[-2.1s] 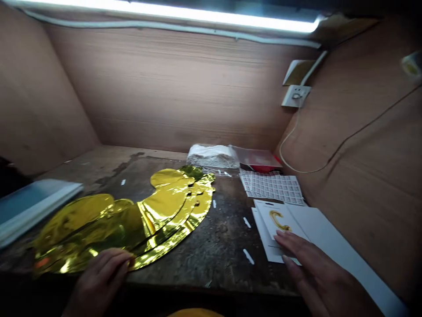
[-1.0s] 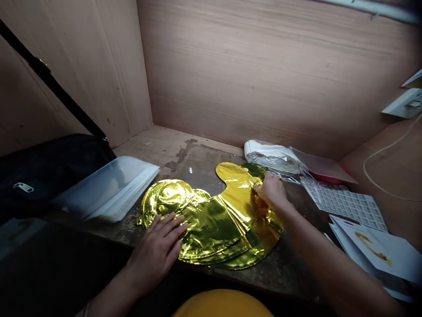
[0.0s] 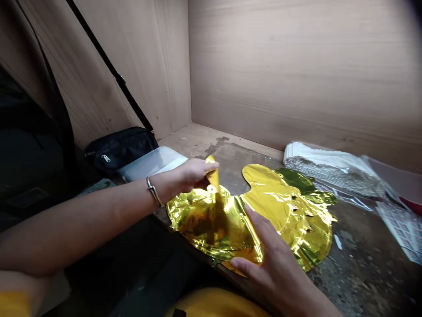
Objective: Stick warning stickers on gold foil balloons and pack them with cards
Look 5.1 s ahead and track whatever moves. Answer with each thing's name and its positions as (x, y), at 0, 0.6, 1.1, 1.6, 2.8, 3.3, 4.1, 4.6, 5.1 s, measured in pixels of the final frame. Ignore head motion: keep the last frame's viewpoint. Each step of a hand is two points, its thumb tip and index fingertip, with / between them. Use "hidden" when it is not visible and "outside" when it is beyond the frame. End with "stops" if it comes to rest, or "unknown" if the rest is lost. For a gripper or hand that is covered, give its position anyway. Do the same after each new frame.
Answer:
gold foil letter C balloon: (228, 216) (250, 213) (257, 219) (260, 218) (278, 232) (263, 236) (259, 232) (250, 217) (262, 225)
stack of gold foil balloons: (293, 225) (293, 225) (293, 225) (293, 225) (298, 244) (279, 250) (272, 242) (260, 227) (269, 231)
right hand: (234, 255)/(243, 210) (288, 197)/(287, 200) (302, 191)/(302, 194) (315, 182)/(305, 191) (321, 228)/(318, 223) (334, 199)/(337, 200) (295, 190)/(293, 190) (272, 189)/(275, 175) (276, 225)/(272, 207)

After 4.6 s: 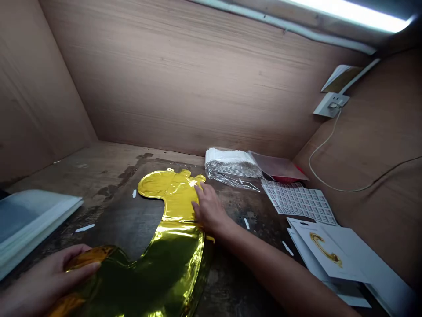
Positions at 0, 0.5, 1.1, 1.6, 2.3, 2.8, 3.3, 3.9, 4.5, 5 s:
gold foil letter C balloon: (175, 247) (190, 247) (184, 256) (180, 266) (182, 265) (206, 250) (203, 245) (186, 231) (175, 221) (173, 218)
stack of gold foil balloons: (185, 255) (196, 250) (197, 196) stops
right hand: (193, 203)/(195, 187) (203, 239)/(198, 220) (200, 266)/(192, 241) (200, 265)/(193, 242) (194, 292)/(185, 275) (223, 308)/(201, 311) (215, 251)/(211, 257) (178, 201)/(178, 195) (180, 211)/(178, 202) unknown

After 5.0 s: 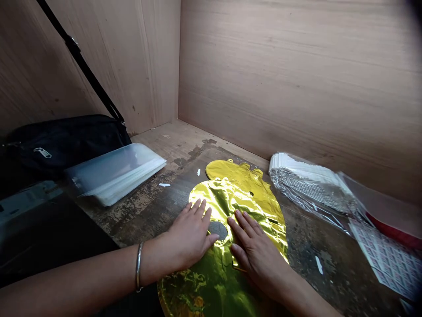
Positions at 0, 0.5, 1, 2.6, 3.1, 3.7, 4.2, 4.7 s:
gold foil letter C balloon: (234, 210) (235, 209) (243, 225) (230, 211) (356, 205) (252, 271) (246, 271) (241, 241)
left hand: (219, 235)/(212, 209) (223, 230)/(225, 208) (223, 229)/(225, 207) (209, 192)/(205, 188) (321, 200)/(309, 198) (216, 274)/(239, 271) (223, 292)/(231, 284) (219, 256)/(217, 259)

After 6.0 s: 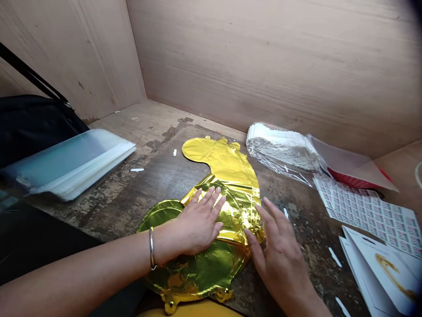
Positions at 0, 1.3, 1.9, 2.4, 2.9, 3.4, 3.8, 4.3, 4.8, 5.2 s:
gold foil letter C balloon: (224, 211) (223, 215) (220, 236) (220, 224) (220, 223) (210, 223) (211, 223) (222, 245) (221, 241) (222, 228)
left hand: (222, 224)/(225, 199) (215, 248)/(211, 254) (197, 247)/(202, 248) (200, 230)/(197, 236) (198, 229)/(207, 226) (190, 225)/(200, 219) (198, 245)/(203, 243) (209, 264)/(222, 264) (202, 280)/(214, 239) (203, 236)/(204, 237)
right hand: (244, 230)/(245, 213) (236, 254)/(225, 230) (237, 273)/(232, 248) (237, 239)/(234, 245) (234, 232)/(237, 246) (203, 244)/(212, 210) (204, 243)/(213, 210) (240, 257)/(227, 251) (242, 257)/(230, 244) (242, 243)/(235, 246)

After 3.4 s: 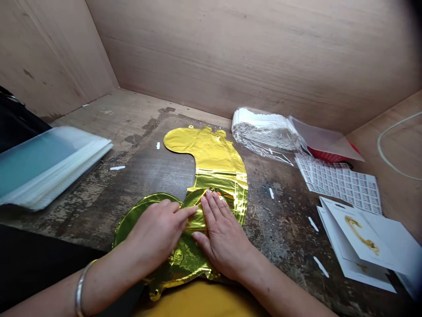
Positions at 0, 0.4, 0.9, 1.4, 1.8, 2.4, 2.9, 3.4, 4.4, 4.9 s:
gold foil letter C balloon: (200, 211) (201, 212) (213, 231) (212, 226) (212, 215) (212, 216) (207, 212) outside (213, 220) (202, 214)
white folded card with gold C: (361, 234) (361, 234) (361, 234) (361, 234) (361, 234) (361, 234) (361, 234) (361, 234) (184, 187) (192, 209)
left hand: (180, 217)/(190, 210) (189, 234)/(194, 232) (201, 250)/(214, 247) (195, 265)/(204, 226) (194, 225)/(195, 226) (197, 220)/(204, 216) unknown
right hand: (195, 232)/(201, 199) (196, 231)/(202, 199) (231, 238)/(218, 235) (233, 238)/(220, 228) (232, 225)/(226, 230) (227, 217)/(221, 207) (221, 223)/(212, 206) outside (229, 221)/(233, 212) (214, 215)/(222, 207)

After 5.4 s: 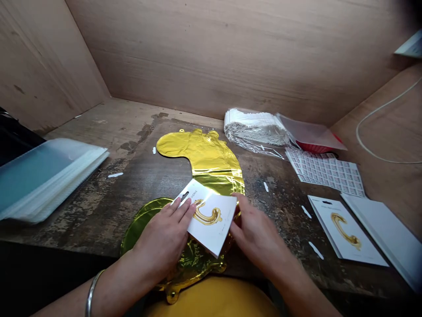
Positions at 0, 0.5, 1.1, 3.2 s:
left hand: (185, 226)/(195, 208) (194, 199)/(190, 190) (188, 199)/(194, 186) (36, 165)/(29, 162)
right hand: (230, 214)/(226, 194) (220, 234)/(211, 222) (226, 214)/(214, 194) unknown

